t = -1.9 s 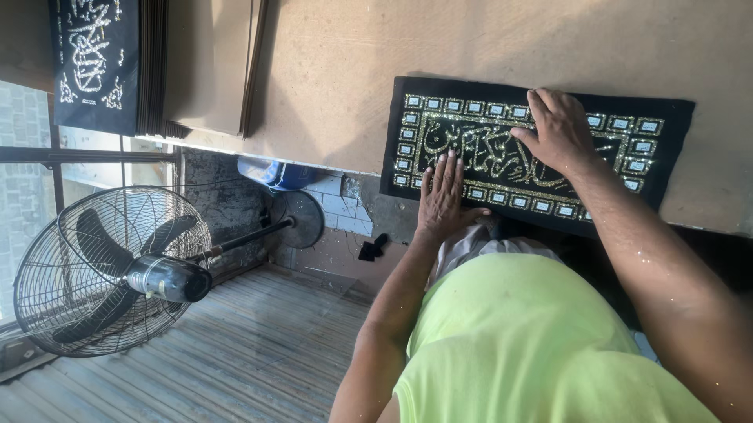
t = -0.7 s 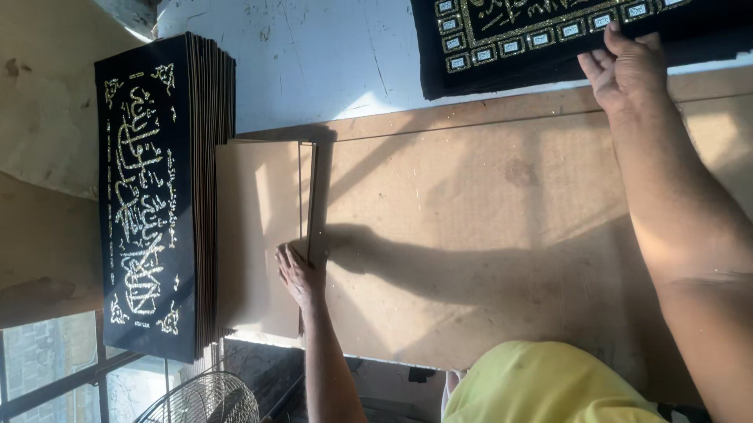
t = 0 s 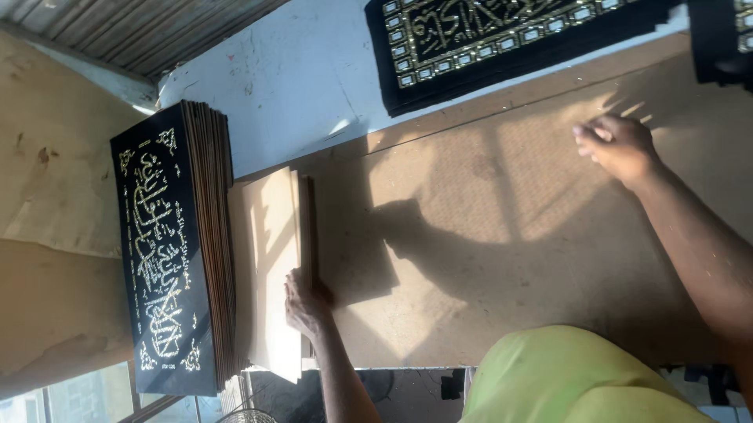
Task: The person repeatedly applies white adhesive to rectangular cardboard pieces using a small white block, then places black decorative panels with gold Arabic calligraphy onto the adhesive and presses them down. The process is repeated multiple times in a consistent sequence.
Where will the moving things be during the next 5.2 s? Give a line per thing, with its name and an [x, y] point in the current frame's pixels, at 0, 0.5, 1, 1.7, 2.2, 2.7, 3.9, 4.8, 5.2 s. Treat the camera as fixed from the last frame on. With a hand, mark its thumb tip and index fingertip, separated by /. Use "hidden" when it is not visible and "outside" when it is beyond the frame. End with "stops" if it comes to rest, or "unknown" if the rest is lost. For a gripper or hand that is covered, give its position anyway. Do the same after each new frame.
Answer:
rectangular cardboard piece: [268, 273] [279, 258] [629, 253] [604, 235] [614, 251] [720, 289] [679, 308] [584, 253] [585, 259]
small glue spreader card: hidden outside outside outside outside [694, 336] [623, 386] [636, 369] [679, 359]
left hand: [303, 281]/[293, 271] [304, 294]/[300, 300] [628, 322]/[640, 312] [557, 279]/[542, 261] [528, 273]/[509, 236] [565, 305]/[558, 261] [572, 306]/[561, 262] [530, 305]/[522, 263] [530, 309]/[522, 265]
right hand: [579, 132]/[585, 138] outside outside outside outside [709, 363]/[707, 345] [629, 409]/[626, 393] [633, 397]/[630, 378] [676, 392]/[675, 384]

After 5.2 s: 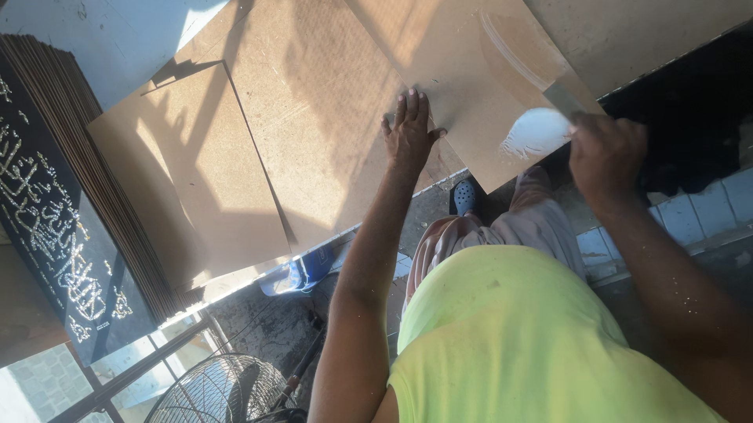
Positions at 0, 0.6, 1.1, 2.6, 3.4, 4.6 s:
rectangular cardboard piece: [476, 65] [483, 66] [528, 65] [576, 69] [580, 75] [570, 77]
small glue spreader card: [567, 103] [471, 148] [653, 106] [464, 180] [465, 164] [515, 170]
left hand: [444, 139]/[421, 96] [445, 136]/[420, 92] [436, 133]/[424, 107] [432, 128]/[431, 109] [431, 142]/[422, 100] [437, 143]/[416, 110]
right hand: [573, 138]/[571, 131] [497, 163]/[488, 157] [661, 121]/[652, 118] [486, 196]/[477, 185] [491, 181]/[484, 172] [540, 178]/[527, 170]

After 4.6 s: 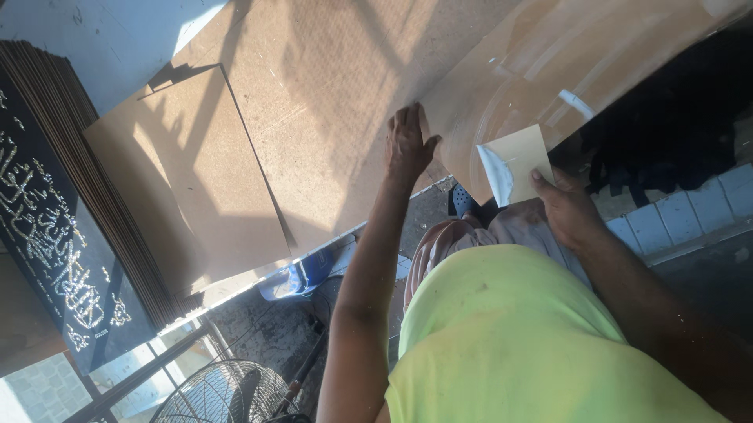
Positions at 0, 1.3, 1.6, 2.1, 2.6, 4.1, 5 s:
rectangular cardboard piece: [571, 71] [483, 76] [489, 75] [511, 46] [528, 43] [498, 57] [484, 86]
small glue spreader card: [515, 165] [475, 177] [494, 130] [645, 100] outside [647, 6] outside
left hand: [436, 138]/[415, 105] [442, 147]/[435, 118] [436, 144]/[437, 117] [501, 157]/[496, 119] [483, 172]/[414, 145] [429, 157]/[381, 151] [436, 156]/[399, 165]
right hand: [541, 172]/[528, 165] [503, 186]/[490, 172] [510, 156]/[501, 144] [662, 109]/[652, 99] outside [673, 12]/[665, 17] outside

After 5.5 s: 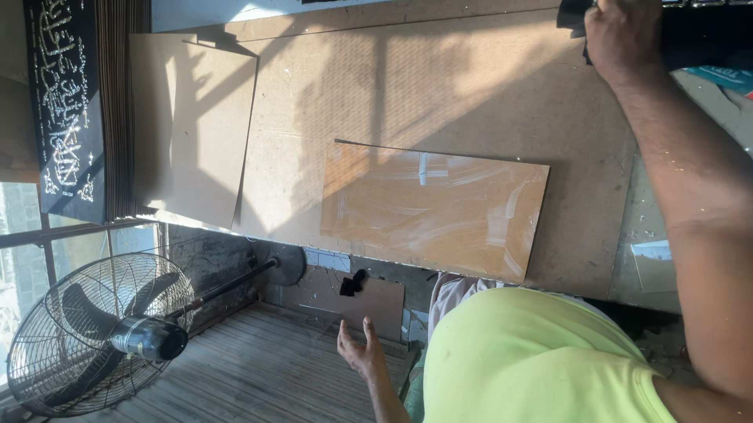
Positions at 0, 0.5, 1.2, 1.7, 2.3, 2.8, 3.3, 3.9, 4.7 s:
black panel with gold calligraphy: [694, 12] [643, 7] [591, 49] [554, 79] [552, 194] [434, 298] [482, 355] [402, 374] [364, 239]
left hand: [367, 320]/[342, 322] [354, 298]/[330, 294] [408, 265]/[384, 245] [434, 274]/[414, 245] [380, 305]/[351, 263] [315, 306]/[300, 301] [253, 359]/[247, 360] [262, 320]/[255, 307] [320, 201]/[320, 196]
right hand: [605, 12]/[607, 16] outside unknown

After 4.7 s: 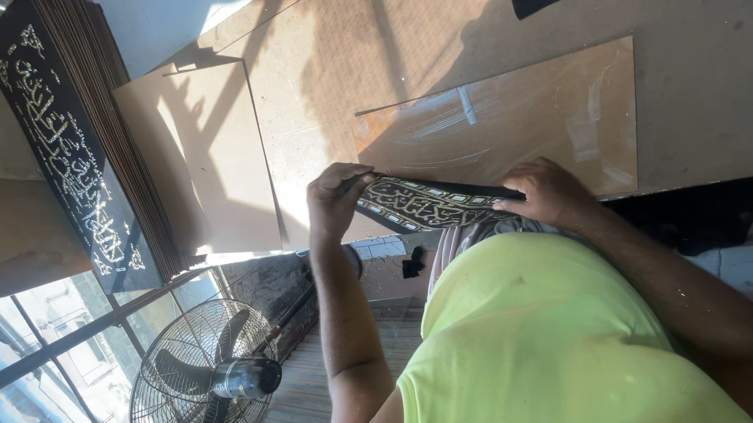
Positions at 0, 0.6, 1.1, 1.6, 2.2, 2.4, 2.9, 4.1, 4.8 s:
black panel with gold calligraphy: [429, 204] [483, 213] [482, 170] [487, 155] [480, 152] [475, 149] [476, 159] [463, 130] [472, 128]
left hand: [368, 179]/[367, 173] [334, 211]/[335, 203] [350, 151]/[348, 151] [351, 124]/[348, 120] [344, 126]/[341, 122] [338, 127]/[337, 125] [334, 130]/[334, 128] [308, 161]/[306, 158] [296, 157]/[304, 150]
right hand: [499, 213]/[499, 186] [631, 206]/[634, 197] [637, 86]/[642, 83] [632, 62]/[636, 55] [630, 51]/[633, 41] [634, 55]/[637, 50] [639, 62]/[647, 58] [701, 67]/[674, 76] [710, 67]/[679, 71]

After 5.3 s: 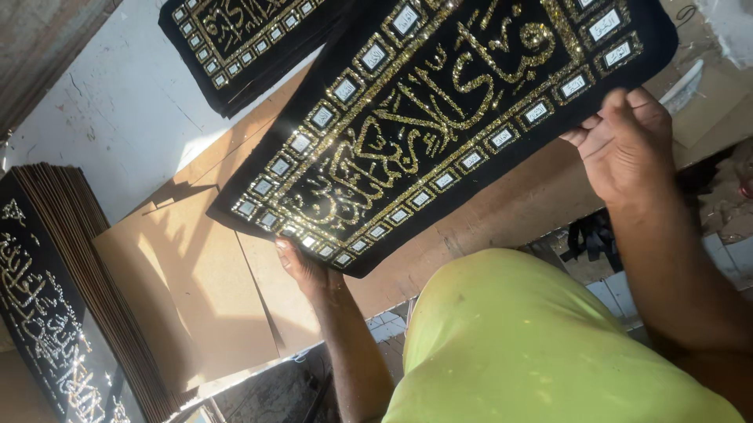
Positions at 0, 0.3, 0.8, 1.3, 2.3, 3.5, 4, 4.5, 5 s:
black panel with gold calligraphy: [429, 127] [445, 140] [467, 112] [514, 44] [438, 99] [427, 174] [426, 172] [423, 173] [430, 182]
left hand: [277, 241]/[281, 209] [283, 253]/[291, 217] [304, 226]/[306, 212] [380, 213]/[374, 199] [292, 175]/[315, 168] [357, 187]/[319, 176] [362, 192]/[324, 178] [414, 178]/[375, 153] [375, 209]/[334, 198]
right hand: [631, 100]/[595, 89] [617, 100]/[606, 93] [643, 89]/[622, 80] [656, 95]/[637, 93] [557, 100]/[547, 87] [482, 128]/[498, 92] [459, 132]/[481, 80] [419, 191]/[415, 139] [457, 172]/[466, 116]

